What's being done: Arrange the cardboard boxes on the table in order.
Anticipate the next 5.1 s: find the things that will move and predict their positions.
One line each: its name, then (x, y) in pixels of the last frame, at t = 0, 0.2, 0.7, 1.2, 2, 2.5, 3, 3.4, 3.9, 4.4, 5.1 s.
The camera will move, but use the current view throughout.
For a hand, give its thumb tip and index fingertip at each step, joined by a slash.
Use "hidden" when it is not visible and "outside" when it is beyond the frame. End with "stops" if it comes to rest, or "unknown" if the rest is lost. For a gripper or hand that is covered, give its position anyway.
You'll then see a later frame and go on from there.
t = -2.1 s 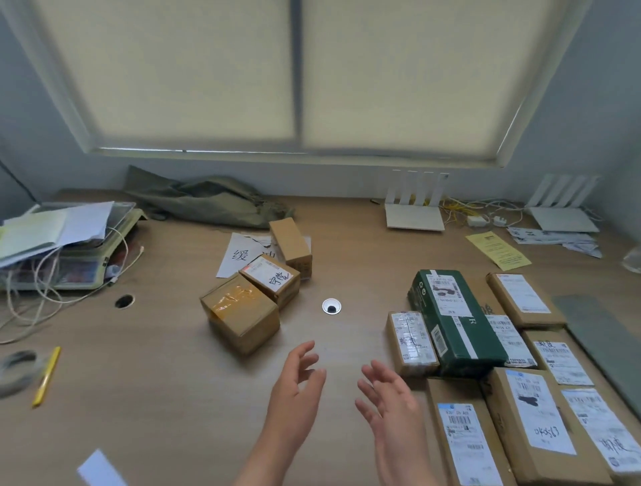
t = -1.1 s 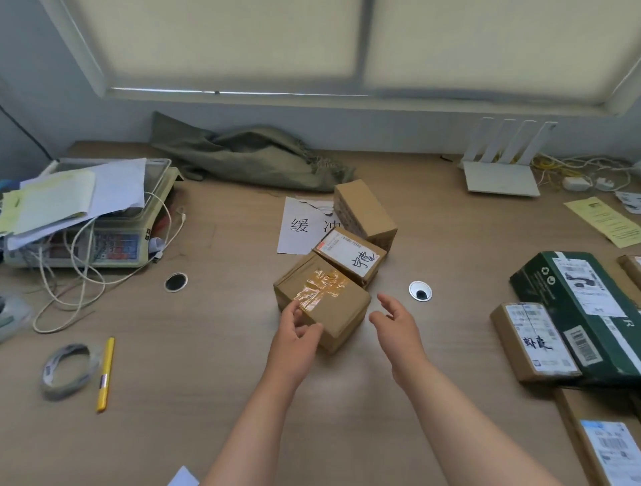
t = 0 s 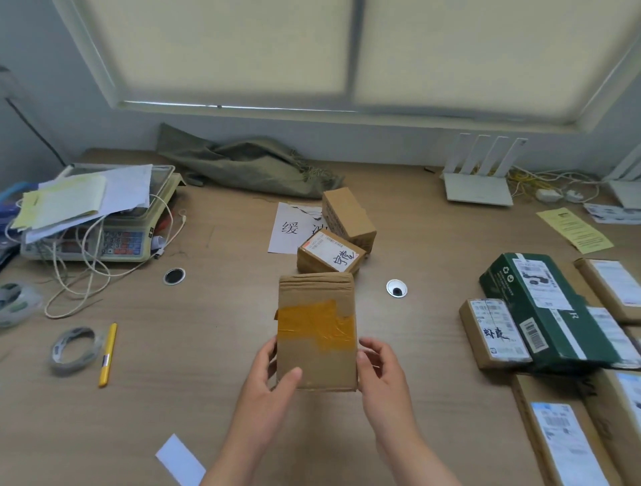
cardboard box with orange tape: (317, 332) (334, 325) (367, 330) (380, 321) (401, 357) (419, 351) (458, 374) (497, 394) (496, 405) (509, 422) (507, 410)
left hand: (296, 364)/(284, 333) (313, 359)/(296, 314) (385, 376)/(326, 321) (322, 355)/(330, 323) (366, 353)/(325, 304) (408, 377)/(339, 337) (470, 407)/(439, 372) (496, 434)/(485, 410) (498, 442)/(474, 404) (515, 451)/(496, 419) (513, 427)/(494, 405)
right hand: (360, 352)/(353, 343) (372, 353)/(388, 319) (424, 353)/(402, 360) (423, 369)/(412, 344) (476, 422)/(431, 368) (483, 393)/(468, 362) (534, 383)/(514, 354) (557, 428)/(542, 387) (557, 439)/(538, 404) (570, 454)/(558, 425) (569, 432)/(554, 405)

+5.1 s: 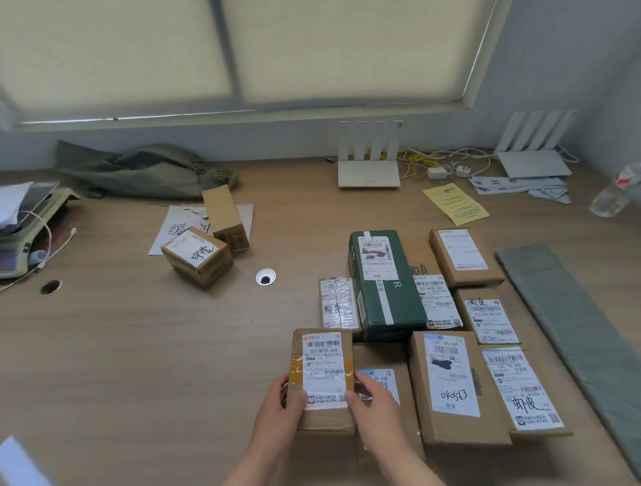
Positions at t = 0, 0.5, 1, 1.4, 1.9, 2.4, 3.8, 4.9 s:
small cardboard box with handwritten label: (197, 256) (197, 256) (197, 256) (197, 256) (197, 256) (197, 255) (164, 299) (231, 300)
left hand: (303, 393)/(296, 374) (284, 384)/(268, 354) (170, 378)/(165, 351) (136, 359)/(130, 335) (131, 294)/(133, 277) (167, 262)/(169, 256) (107, 323)/(111, 291) (206, 323)/(190, 299)
right hand: (349, 391)/(351, 368) (332, 375)/(334, 355) (232, 371)/(236, 354) (194, 354)/(195, 333) (178, 295)/(182, 281) (209, 258)/(224, 247) (146, 316)/(167, 307) (239, 318)/(240, 306)

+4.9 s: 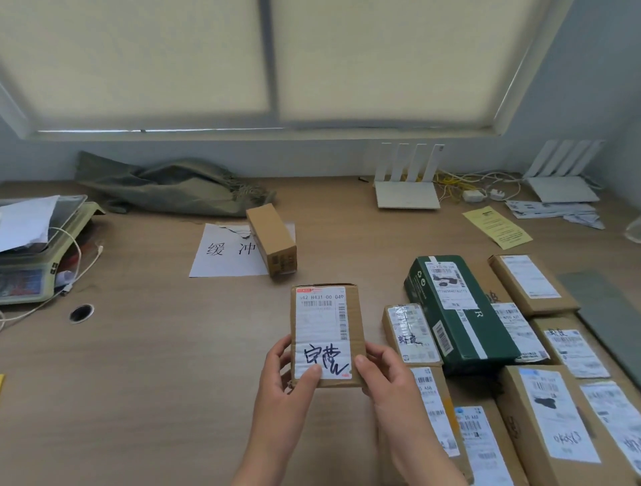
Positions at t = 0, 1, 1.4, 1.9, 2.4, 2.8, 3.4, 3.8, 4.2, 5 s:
small cardboard box with handwritten label: (327, 335) (367, 333) (368, 333) (374, 324) stops
long narrow cardboard box: (271, 240) (271, 240) (271, 240) (271, 240) (272, 238) (272, 241) (253, 280) (251, 306) (289, 335) (269, 399)
left hand: (319, 366)/(300, 337) (366, 353)/(366, 337) (370, 353)/(353, 331) (296, 282)/(282, 265) (261, 262)/(262, 249) (269, 265)/(272, 252) (258, 321)/(226, 308) (216, 376)/(201, 321) (240, 430)/(254, 354) outside/(201, 393)
right hand: (356, 359)/(354, 345) (391, 336)/(389, 314) (393, 337)/(394, 318) (312, 288)/(316, 269) (287, 257)/(281, 241) (282, 265)/(271, 255) (265, 311)/(260, 304) (259, 344)/(259, 327) (304, 397)/(297, 360) outside/(272, 424)

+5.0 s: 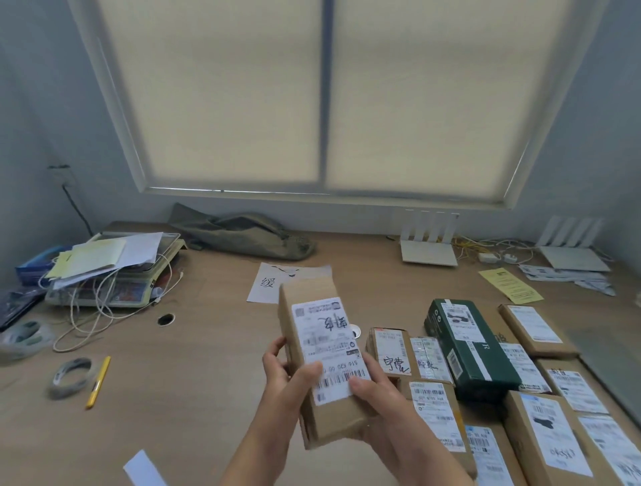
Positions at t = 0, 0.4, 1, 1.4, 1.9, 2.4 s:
long narrow cardboard box: (325, 356) (316, 355) (360, 395) (361, 410) (367, 433) (379, 430)
left hand: (324, 369)/(294, 333) (288, 336)/(263, 335) (344, 449)/(325, 430) (362, 437)/(350, 401) (363, 458)/(356, 420) (378, 453)/(371, 414)
right hand: (342, 386)/(336, 348) (348, 368)/(347, 362) (374, 388)/(372, 373) (377, 423)/(367, 401) (386, 438)/(386, 420) (384, 465)/(385, 448)

